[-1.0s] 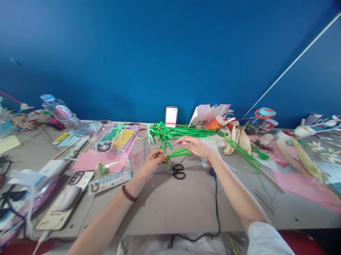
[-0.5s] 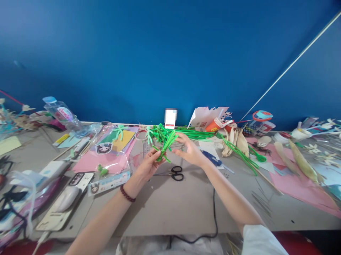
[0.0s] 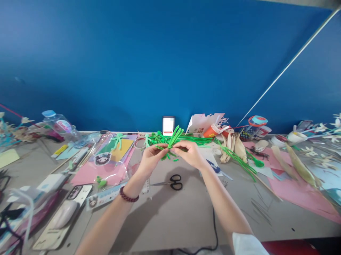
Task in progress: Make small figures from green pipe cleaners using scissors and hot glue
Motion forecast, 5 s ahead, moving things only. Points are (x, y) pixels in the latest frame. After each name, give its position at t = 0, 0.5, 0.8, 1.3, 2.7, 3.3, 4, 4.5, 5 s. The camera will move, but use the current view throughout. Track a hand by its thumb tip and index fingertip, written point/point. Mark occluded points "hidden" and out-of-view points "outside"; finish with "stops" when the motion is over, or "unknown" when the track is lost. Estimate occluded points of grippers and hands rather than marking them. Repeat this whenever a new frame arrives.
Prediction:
green pipe cleaner figure: (172, 142) (173, 138) (172, 139) (170, 140) (172, 141) (174, 143) (178, 158) (168, 143) (179, 158)
left hand: (168, 150)/(168, 147) (170, 146)/(173, 143) (171, 146)/(169, 145) (167, 142)/(168, 144) (170, 145)/(169, 147) (173, 148)/(171, 150) (174, 159)/(173, 161) (167, 147)/(166, 148) (179, 161)/(177, 162)

